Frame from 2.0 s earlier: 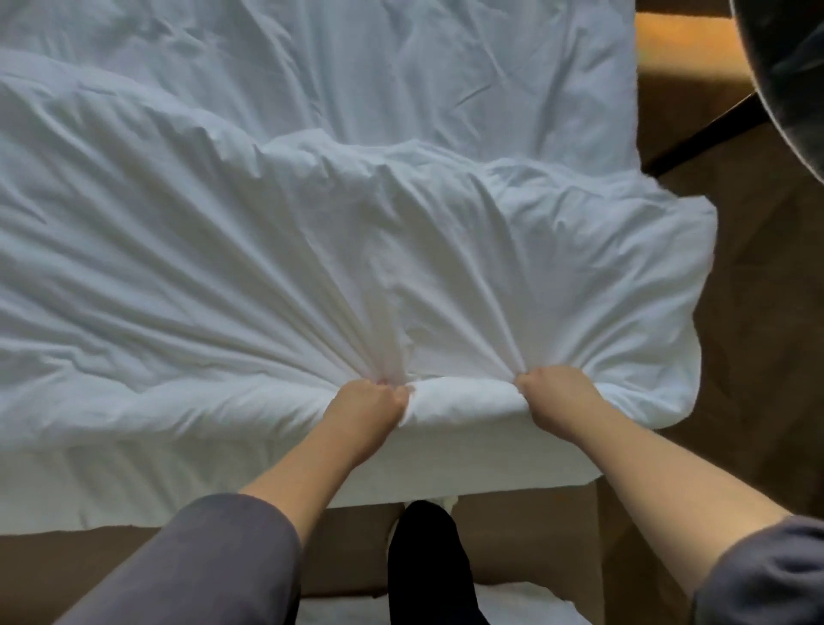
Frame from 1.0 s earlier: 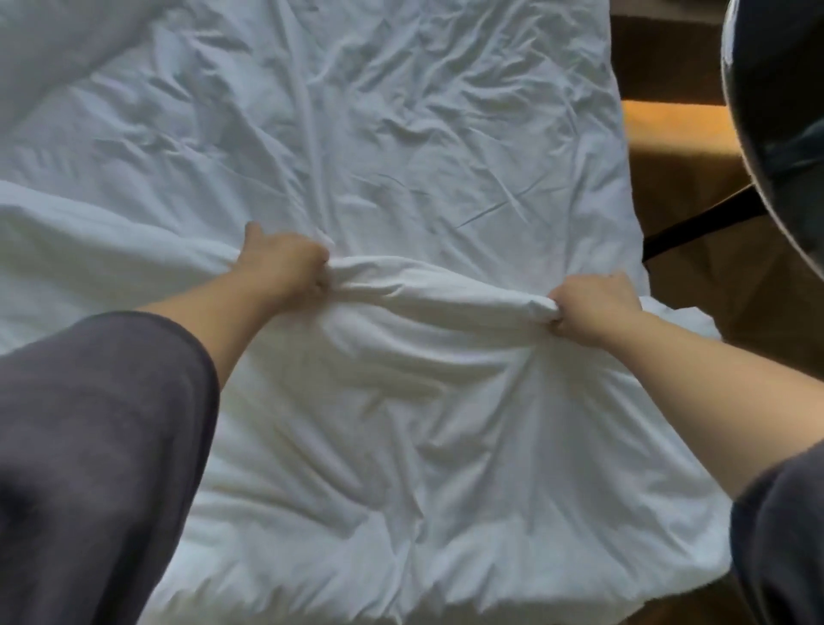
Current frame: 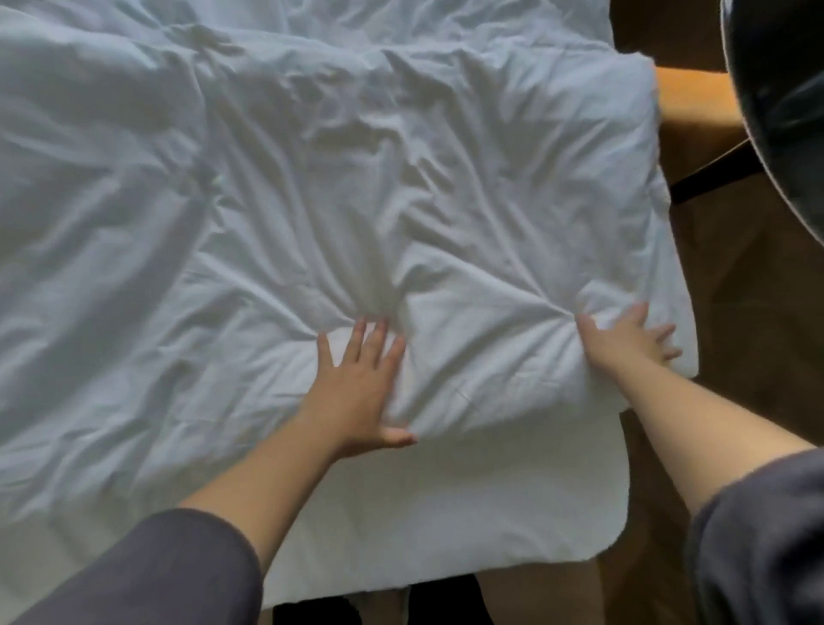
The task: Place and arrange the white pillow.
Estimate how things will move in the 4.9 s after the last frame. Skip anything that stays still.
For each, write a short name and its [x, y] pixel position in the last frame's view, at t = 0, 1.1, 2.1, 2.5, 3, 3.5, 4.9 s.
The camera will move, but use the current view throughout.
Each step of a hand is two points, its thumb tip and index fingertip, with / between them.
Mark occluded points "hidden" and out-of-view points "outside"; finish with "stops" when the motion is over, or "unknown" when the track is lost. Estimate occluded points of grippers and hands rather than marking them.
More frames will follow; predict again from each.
white duvet: [335, 232] [360, 280] [135, 248] [24, 214] [25, 194] [39, 269] outside
left hand: [415, 431]/[399, 330] [291, 450]/[316, 416] [71, 432]/[84, 356] outside outside outside outside
right hand: [584, 314]/[644, 302] [539, 395]/[552, 414] [260, 400]/[278, 333] [100, 146]/[106, 137] [133, 89]/[125, 24] [116, 252]/[131, 203] outside/[17, 54]

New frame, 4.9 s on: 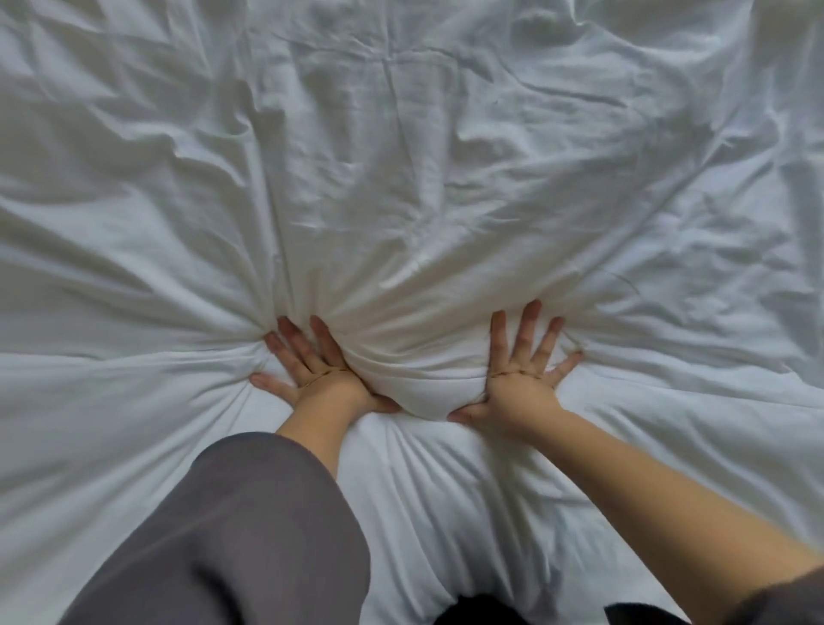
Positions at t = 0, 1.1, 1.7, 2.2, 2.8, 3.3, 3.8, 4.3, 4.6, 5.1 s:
white duvet: [412, 283] [385, 218] [328, 404] outside [301, 604] [208, 547] [74, 612] outside outside outside
left hand: [415, 397]/[297, 318] [306, 77]/outside [203, 315]/[231, 261] outside outside/[75, 607] [78, 620]/[84, 571] outside outside outside outside
right hand: [435, 415]/[504, 304] [343, 250]/[469, 179] [438, 223]/[558, 150] [472, 603]/[463, 567] outside/[258, 589] outside/[214, 573] outside/[17, 593] outside outside outside

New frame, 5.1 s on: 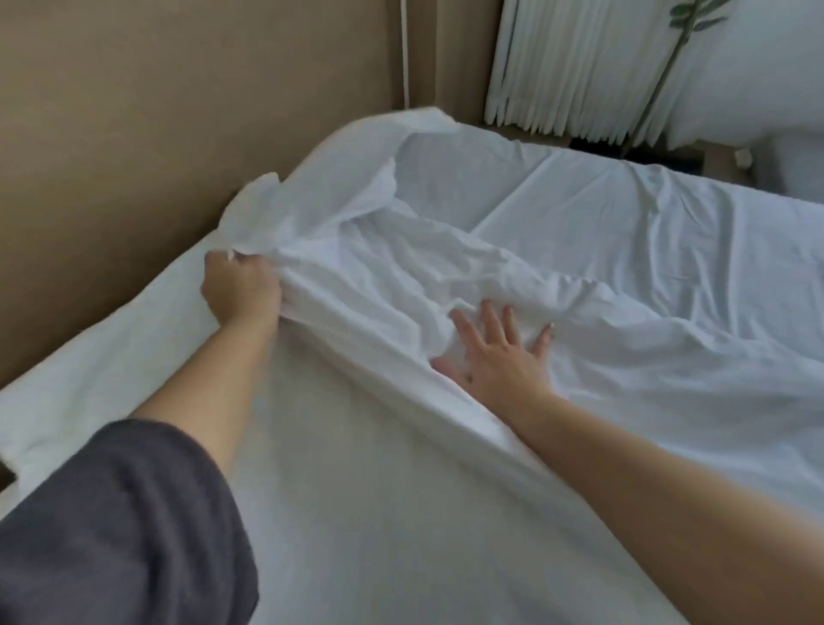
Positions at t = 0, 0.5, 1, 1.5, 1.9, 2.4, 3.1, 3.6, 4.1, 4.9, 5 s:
white duvet: [425, 399] [364, 451] [342, 388] [363, 345] [352, 324] [372, 361] outside outside outside outside outside
left hand: [241, 261]/[233, 262] [132, 327]/[142, 316] [180, 272]/[161, 239] [274, 176]/[262, 189] [249, 158]/[253, 139] [321, 252]/[313, 227] outside outside outside outside outside
right hand: [443, 355]/[454, 304] [362, 395]/[367, 341] [347, 323]/[357, 278] [373, 302]/[387, 269] [383, 292]/[394, 258] [407, 307]/[412, 275] outside outside outside outside outside

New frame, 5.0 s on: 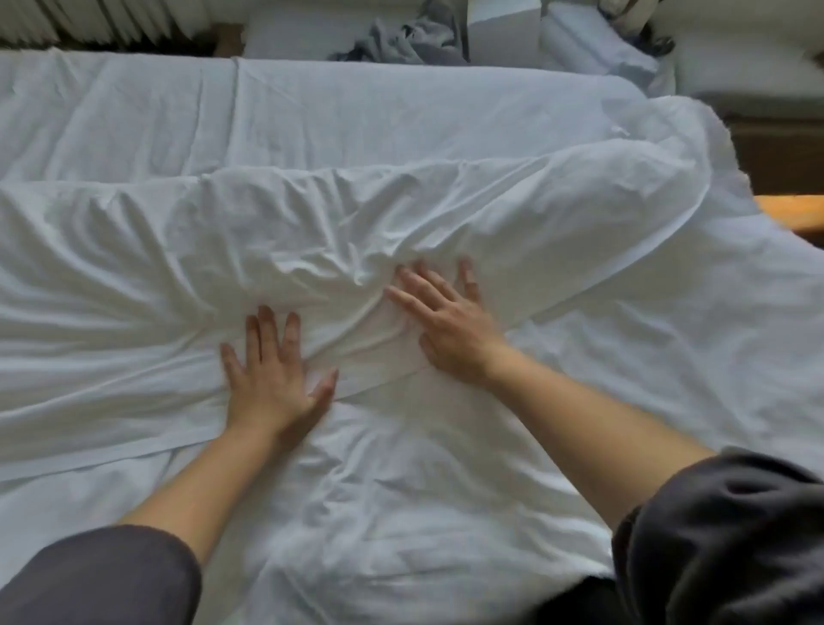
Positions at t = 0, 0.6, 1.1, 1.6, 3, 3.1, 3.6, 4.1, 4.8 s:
white duvet: [373, 374] [523, 298] [548, 314] [560, 386] [595, 393] [579, 397] [402, 388] [292, 416] [162, 435]
left hand: [333, 369]/[290, 315] [538, 280]/[523, 231] [559, 241]/[546, 241] [558, 411]/[538, 389] [597, 433]/[581, 405] [533, 446]/[528, 388] [260, 394]/[223, 344] [88, 452]/[119, 441] [29, 475]/[58, 424]
right hand: [427, 332]/[395, 288] [606, 210]/[591, 188] [699, 203]/[690, 212] [745, 425]/[740, 405] [781, 430]/[770, 356] [731, 439]/[732, 345] [417, 413]/[379, 350] [408, 402]/[390, 391] [199, 517]/[132, 440]

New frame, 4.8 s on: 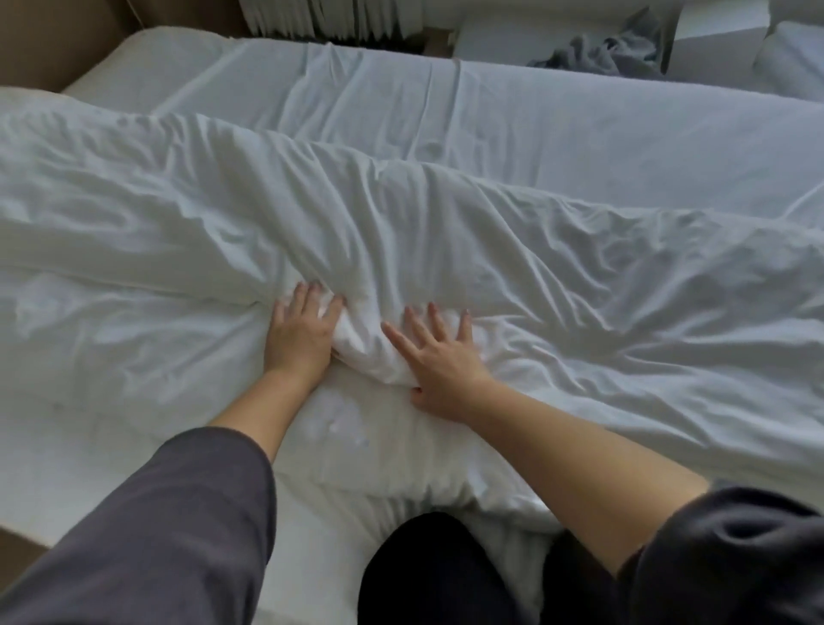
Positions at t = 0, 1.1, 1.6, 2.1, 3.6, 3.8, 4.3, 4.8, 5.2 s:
white duvet: [399, 322] [211, 277] [109, 256] [85, 237] [13, 211] outside [44, 228] [127, 241] [255, 273]
left hand: [324, 321]/[335, 298] [163, 324]/[164, 323] [79, 275]/[79, 280] [25, 287]/[21, 296] outside outside outside [105, 229]/[98, 198] [241, 272]/[239, 232]
right hand: [413, 384]/[388, 317] [227, 295]/[223, 265] [170, 277]/[183, 246] [109, 279]/[139, 243] [27, 233]/[77, 211] [3, 214]/[50, 191] [119, 220]/[150, 198] [155, 238]/[174, 209] [286, 273]/[304, 241]

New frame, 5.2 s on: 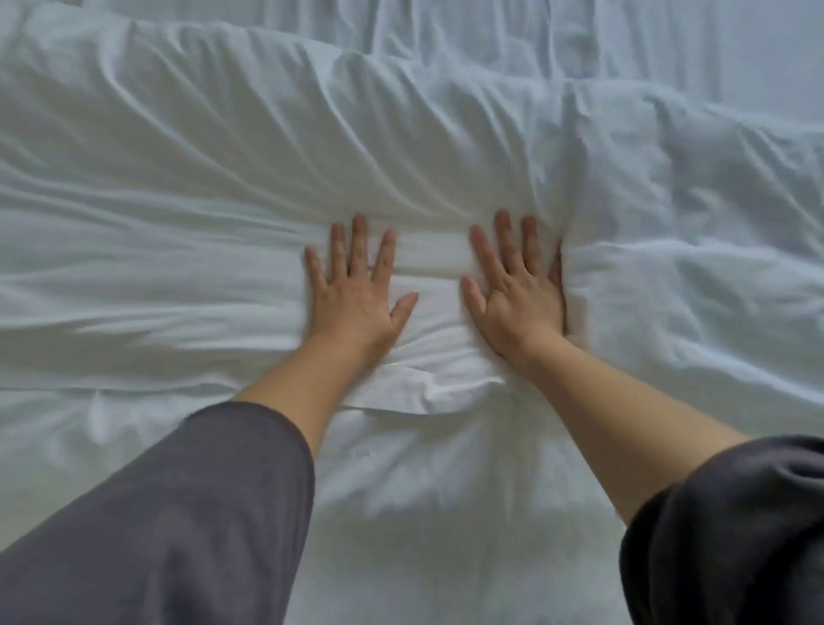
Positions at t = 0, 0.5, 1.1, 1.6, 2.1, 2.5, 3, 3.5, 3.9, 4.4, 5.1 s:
white duvet: [425, 283] [572, 290] [774, 300] outside outside outside outside outside outside outside outside
left hand: [413, 288]/[386, 226] [516, 324]/[493, 263] [767, 292]/[743, 235] outside outside outside outside outside outside outside outside
right hand: [468, 278]/[479, 226] [641, 308]/[651, 256] [818, 295]/[808, 252] outside outside outside outside outside outside outside outside

